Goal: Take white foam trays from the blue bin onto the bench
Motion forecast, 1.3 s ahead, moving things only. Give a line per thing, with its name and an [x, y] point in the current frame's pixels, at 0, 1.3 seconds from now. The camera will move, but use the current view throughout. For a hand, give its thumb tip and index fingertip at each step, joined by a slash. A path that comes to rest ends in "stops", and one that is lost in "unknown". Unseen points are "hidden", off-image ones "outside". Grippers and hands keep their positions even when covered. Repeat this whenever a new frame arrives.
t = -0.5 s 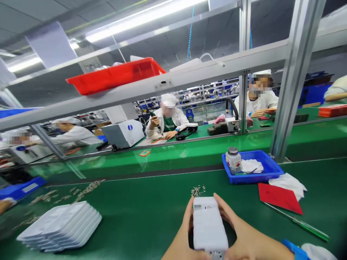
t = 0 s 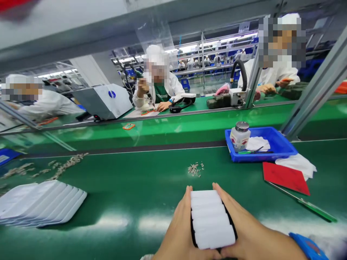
left hand: [217, 257]/[187, 189] [211, 246]/[194, 194]
right hand: [224, 249]/[216, 185] [228, 232]/[215, 191]

